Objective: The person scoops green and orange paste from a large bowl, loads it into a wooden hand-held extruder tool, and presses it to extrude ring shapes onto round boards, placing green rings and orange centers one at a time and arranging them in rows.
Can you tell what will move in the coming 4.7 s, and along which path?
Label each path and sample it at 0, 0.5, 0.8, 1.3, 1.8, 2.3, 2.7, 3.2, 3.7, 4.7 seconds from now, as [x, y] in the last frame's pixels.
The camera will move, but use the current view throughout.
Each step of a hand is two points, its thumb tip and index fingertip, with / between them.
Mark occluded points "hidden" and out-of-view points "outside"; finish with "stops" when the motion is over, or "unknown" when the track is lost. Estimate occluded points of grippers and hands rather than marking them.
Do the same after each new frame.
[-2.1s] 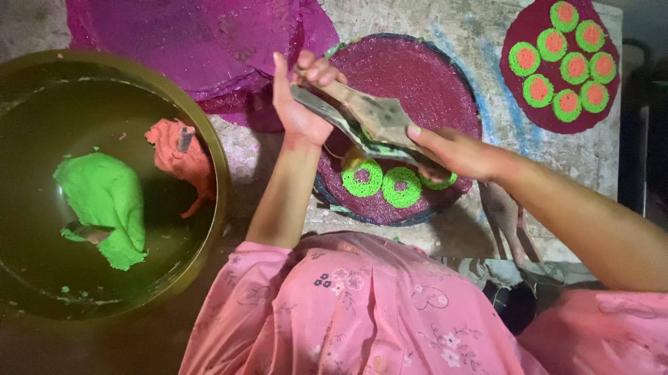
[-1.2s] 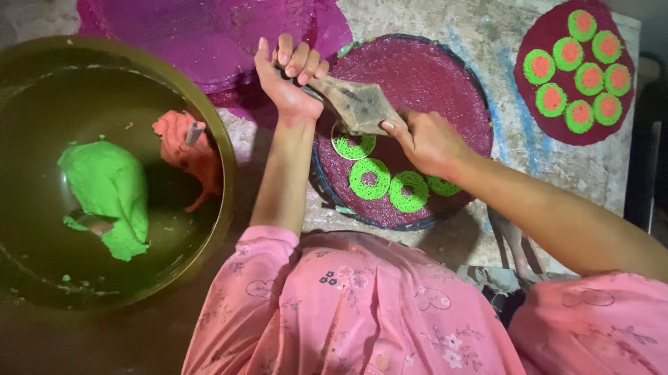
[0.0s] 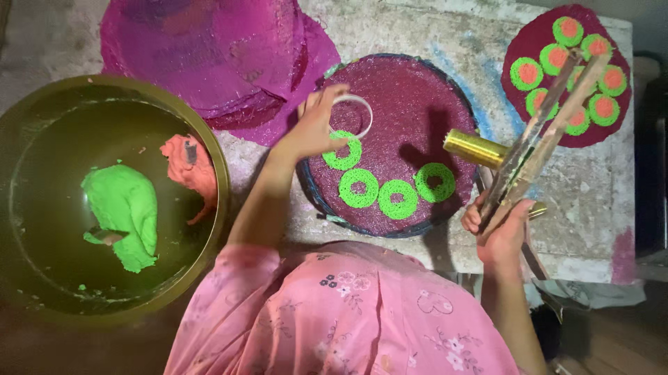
wooden dough extruder with brass barrel: [522, 161] [377, 239] [389, 289] [222, 291] [52, 250] [81, 228] [82, 230] [111, 220] [137, 200] [118, 211]
flat spatula with green paste: [107, 236] [107, 236] [107, 236] [107, 236] [129, 224] [148, 213] [202, 214] [151, 199] [80, 243] [84, 259]
left hand: [346, 145]/[347, 87] [390, 261]/[404, 219] [364, 283]/[372, 268] [197, 314]/[205, 293] [94, 268]/[96, 254] [117, 225]/[64, 222] [121, 223]/[65, 220] [112, 218]/[60, 202] [159, 217]/[140, 200] [144, 227]/[100, 196]
right hand: [536, 203]/[480, 204] [424, 265]/[448, 220] [436, 296]/[420, 247] [336, 211]/[316, 203] [149, 206]/[148, 184] [218, 191]/[188, 184] [257, 205]/[227, 202] [211, 163]/[218, 166] [176, 190]/[152, 186] [150, 223]/[130, 217]

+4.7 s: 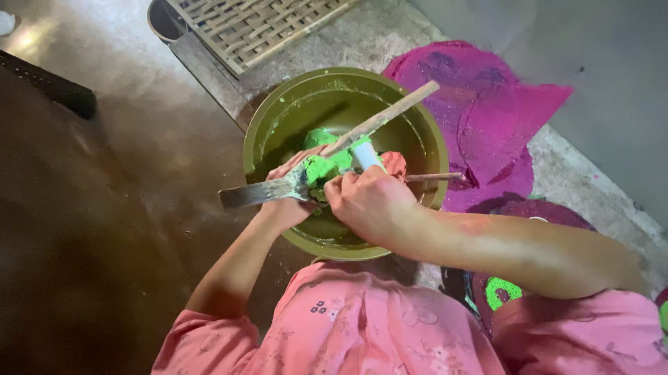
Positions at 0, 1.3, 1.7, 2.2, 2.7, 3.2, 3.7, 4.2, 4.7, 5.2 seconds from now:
wooden dough extruder with brass barrel: [324, 167] [287, 132] [248, 105] [362, 180] [376, 282] [491, 308] outside [619, 362] [524, 314] [547, 308]
white plastic guide ring: [536, 222] [536, 222] [536, 222] [536, 222] [536, 222] [536, 222] [536, 222] [492, 258] [489, 264] [487, 270]
round maroon board with dark rim: [538, 276] [538, 276] [538, 276] [538, 276] [538, 276] [538, 276] [501, 269] [519, 276] [548, 281] [548, 281]
flat spatula with green paste: [326, 187] [339, 141] [317, 172] stops
left hand: [322, 189]/[328, 150] [300, 145]/[284, 121] [270, 115]/[255, 100] [347, 224]/[370, 199] [377, 284]/[383, 248] [461, 308]/[483, 278] [492, 203]/[495, 198] [449, 269]/[466, 264] [502, 226]/[517, 211] [512, 215]/[538, 206]
right hand: [356, 195]/[350, 181] [365, 166]/[351, 151] [348, 192]/[334, 177] [431, 139]/[421, 76] [415, 319]/[404, 305] outside/[480, 315] outside outside/[569, 357] outside/[500, 349] [589, 355]/[531, 350]

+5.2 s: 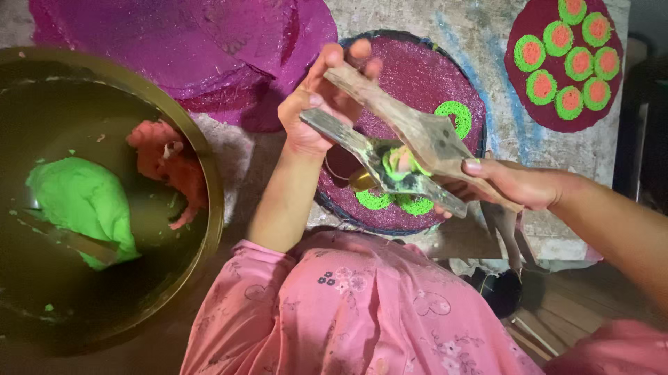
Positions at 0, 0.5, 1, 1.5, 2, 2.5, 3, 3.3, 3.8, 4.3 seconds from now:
wooden dough extruder with brass barrel: [409, 156] [364, 139] [374, 125] [397, 158] [518, 154] [497, 144] [382, 97] [365, 98] [358, 80] [453, 79]
white plastic guide ring: [345, 159] [345, 159] [345, 159] [345, 159] [346, 155] [348, 109] [349, 116] [349, 116] [349, 116] [350, 110]
left hand: [314, 98]/[330, 67] [256, 69]/[275, 63] [275, 39]/[294, 44] [303, 88]/[344, 69] [341, 183]/[350, 116] [359, 127]/[347, 58] [260, 5]/[297, 11] [240, 14]/[276, 25] outside/[269, 1] [352, 51]/[339, 48]
right hand: [466, 164]/[431, 182] [409, 150]/[407, 194] [409, 144]/[414, 173] [446, 164]/[426, 192] [569, 212]/[470, 185] [551, 187]/[461, 168] [423, 96]/[417, 140] [399, 100]/[411, 144] [386, 91]/[394, 118] [502, 93]/[479, 141]

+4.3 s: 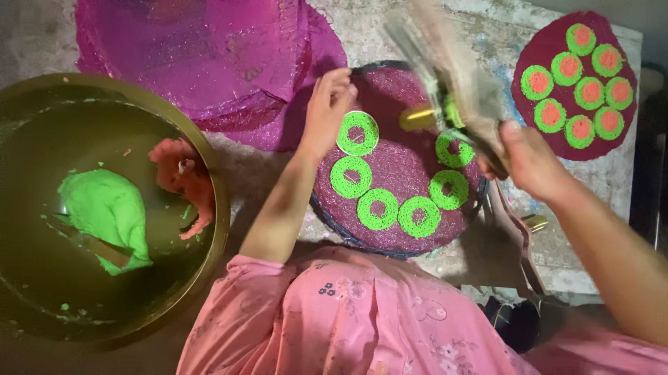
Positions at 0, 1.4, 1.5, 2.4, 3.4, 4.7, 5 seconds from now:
wooden dough extruder with brass barrel: [459, 106] [525, 202] [496, 191] [426, 152] [513, 167] [387, 317] [331, 344]
white plastic guide ring: [357, 133] [395, 166] [402, 171] [402, 171] [397, 169] [411, 123] [411, 123]
left hand: [361, 79]/[349, 75] [382, 190]/[391, 168] [401, 178]/[394, 124] [365, 79]/[370, 99] [392, 185]/[411, 125] [347, 295]/[362, 284] [292, 319]/[291, 312]
right hand: [507, 121]/[486, 166] [558, 243]/[489, 228] [533, 224]/[481, 219] [454, 166]/[464, 184] [556, 204]/[505, 209] [439, 334]/[426, 285] [378, 355]/[372, 327]

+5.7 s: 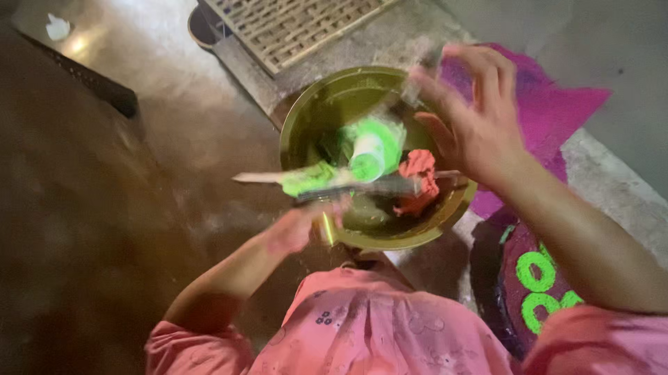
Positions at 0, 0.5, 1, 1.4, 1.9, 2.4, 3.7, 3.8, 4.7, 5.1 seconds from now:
wooden dough extruder with brass barrel: [342, 172] [305, 151] [306, 153] [316, 150] [353, 174] [356, 163] [350, 165] [332, 148] [310, 120] [306, 112]
flat spatula with green paste: hidden hidden [367, 202] [395, 191] [358, 190] [359, 180] [363, 183] [375, 166] [347, 151] [354, 167]
left hand: [338, 203]/[354, 199] [318, 166]/[300, 137] [319, 162]/[305, 137] [322, 159]/[305, 126] [362, 198]/[360, 168] [361, 183]/[360, 152] [358, 181]/[355, 150] [342, 161]/[331, 131] [329, 131]/[298, 93] [320, 145]/[321, 129]
right hand: [432, 120]/[429, 85] [362, 157]/[364, 151] [392, 219]/[368, 198] [449, 202]/[431, 197] [381, 196]/[380, 190] [391, 188]/[389, 182] [393, 192]/[391, 179] [425, 193]/[422, 176] [370, 174]/[361, 153] [363, 147]/[359, 120]

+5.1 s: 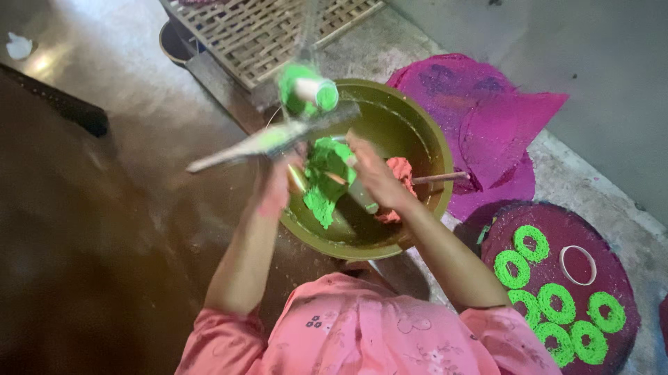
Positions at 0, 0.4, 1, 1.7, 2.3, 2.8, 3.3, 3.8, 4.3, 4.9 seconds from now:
wooden dough extruder with brass barrel: [284, 125] [376, 198] [438, 280] outside outside outside [609, 361] [550, 300] [523, 261] [524, 247]
white plastic guide ring: [577, 265] [577, 265] [577, 265] [552, 253] [487, 259] [476, 264] [488, 265] [504, 267] stops
round maroon board with dark rim: [561, 290] [561, 290] [561, 290] [533, 282] [525, 288] [530, 284] [540, 280] stops
flat spatula with green paste: [334, 177] hidden hidden [293, 189] stops
left hand: [300, 157]/[300, 140] [368, 226]/[372, 195] [421, 269]/[431, 250] [457, 220]/[464, 214] [445, 242]/[445, 225] [451, 291]/[454, 234] [472, 288]/[474, 232] [514, 202]/[538, 197] [476, 175]/[491, 177] [490, 158]/[503, 169]
right hand: [342, 157]/[337, 131] [446, 184]/[473, 116] [462, 330]/[463, 241] outside outside outside outside/[556, 363] [583, 336]/[537, 351] [548, 284]/[532, 336] [543, 274]/[520, 292]

